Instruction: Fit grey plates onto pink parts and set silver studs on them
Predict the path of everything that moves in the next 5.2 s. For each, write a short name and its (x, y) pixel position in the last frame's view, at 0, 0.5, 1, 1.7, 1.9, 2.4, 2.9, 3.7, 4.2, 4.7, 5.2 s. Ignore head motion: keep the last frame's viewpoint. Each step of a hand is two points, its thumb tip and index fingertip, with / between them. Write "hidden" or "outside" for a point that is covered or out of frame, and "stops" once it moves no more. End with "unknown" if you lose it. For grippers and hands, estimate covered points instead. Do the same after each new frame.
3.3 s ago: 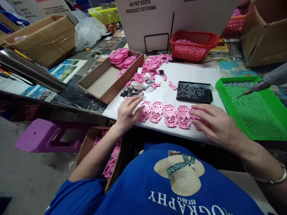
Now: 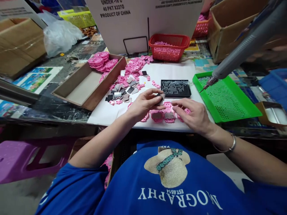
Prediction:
grey plate: (162, 96) (180, 100) (186, 106) (184, 110) (182, 116) stops
grey plate: hidden hidden hidden (169, 96) (171, 97) (181, 105) (201, 110) hidden hidden hidden hidden
black plate: (159, 100) (178, 105) (183, 108) (168, 100) (169, 101) (178, 107) (175, 106) (131, 104) (136, 104) (140, 108) (141, 115)
left hand: (165, 99)/(162, 94) (186, 105)/(182, 99) (191, 111)/(188, 98) (174, 101)/(168, 96) (175, 102)/(169, 100) (184, 108)/(180, 99) (180, 108)/(172, 106) (133, 106)/(130, 102) (136, 105)/(135, 104) (125, 103)/(128, 100) (130, 91)/(130, 89)
right hand: (173, 109)/(170, 106) (185, 102)/(185, 103) (191, 102)/(190, 106) (190, 113)/(184, 110) (184, 115)/(182, 113) (189, 109)/(183, 104) (205, 113)/(198, 110) (183, 116)/(177, 112) (142, 100)/(137, 98) (141, 107)/(139, 106) (142, 113)/(144, 113)

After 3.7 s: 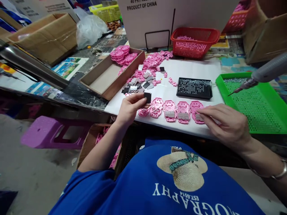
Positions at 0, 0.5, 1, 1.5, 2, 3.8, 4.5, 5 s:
grey electric screwdriver: (269, 71) (269, 71) (269, 71) (269, 71) (269, 71) outside outside outside
grey plate: hidden hidden hidden hidden hidden (224, 117) (228, 123) (228, 122)
black plate: (147, 98) (152, 99) (155, 103) (154, 111) stops
left hand: (149, 100)/(146, 96) (152, 100)/(151, 99) (141, 96)/(144, 94) (146, 85)/(145, 84) (146, 87)/(146, 84) (192, 119)/(200, 117) (220, 125)/(219, 126) (220, 124)/(220, 124)
right hand: (201, 118)/(194, 113) (158, 95)/(153, 93) (155, 103)/(153, 101) (155, 109)/(157, 109) (168, 100)/(167, 102) outside outside outside

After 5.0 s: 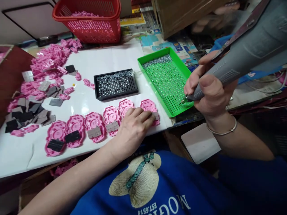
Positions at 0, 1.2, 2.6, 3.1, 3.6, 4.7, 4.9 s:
grey electric screwdriver: (238, 60) hidden (182, 75) (181, 72) (245, 58) (211, 97) (202, 93)
left hand: (151, 121)/(154, 118) (146, 125)/(151, 119) (149, 124)/(150, 118) (150, 125)/(150, 121) (152, 124)/(155, 121) (148, 121)/(156, 105) (149, 120)/(155, 103)

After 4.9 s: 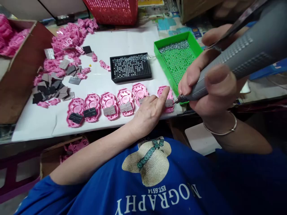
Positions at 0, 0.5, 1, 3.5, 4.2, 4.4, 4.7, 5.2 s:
grey electric screwdriver: (238, 57) (224, 62) (228, 59) (221, 61) outside outside outside (261, 50)
left hand: (161, 105)/(171, 85) (160, 105)/(170, 85) (161, 104)/(169, 92) (164, 105)/(169, 87) (163, 105)/(169, 80) (164, 106)/(169, 80) (163, 106)/(170, 80) (163, 105)/(162, 76)
right hand: (203, 70)/(207, 56) (188, 80)/(191, 53) (181, 89)/(180, 69) (169, 94)/(171, 81) (243, 53)/(258, 23) (238, 57)/(251, 32) (230, 59)/(242, 40) unknown

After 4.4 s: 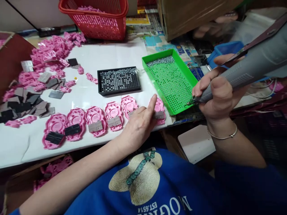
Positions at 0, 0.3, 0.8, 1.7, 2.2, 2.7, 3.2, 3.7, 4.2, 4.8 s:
grey electric screwdriver: (247, 69) (246, 68) (225, 85) (185, 77) (182, 69) (207, 81) (208, 81) (213, 77) (232, 69) (251, 60)
grey plate: (131, 115) (131, 115) hidden hidden hidden (135, 115) (139, 116) (146, 119) (141, 116) (147, 116)
pink plastic shell: (130, 107) (130, 107) (130, 107) (130, 107) (130, 107) (132, 109) (133, 108) (140, 109) (139, 109) (142, 109)
left hand: (154, 118)/(157, 95) (153, 119)/(157, 95) (153, 118)/(150, 91) (152, 117)/(153, 93) (153, 115)/(154, 94) (128, 116)/(129, 97) (137, 118)/(133, 116) (144, 123)/(142, 116) (138, 118)/(141, 113) (140, 119)/(146, 115)
right hand: (212, 81)/(219, 61) (206, 81)/(214, 66) unknown

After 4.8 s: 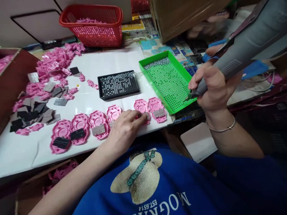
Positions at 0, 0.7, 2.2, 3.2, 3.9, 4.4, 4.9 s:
grey electric screwdriver: (235, 58) (224, 69) hidden (156, 81) (172, 71) (235, 53) (230, 57)
right hand: (205, 70)/(209, 51) (199, 77)/(205, 62) unknown

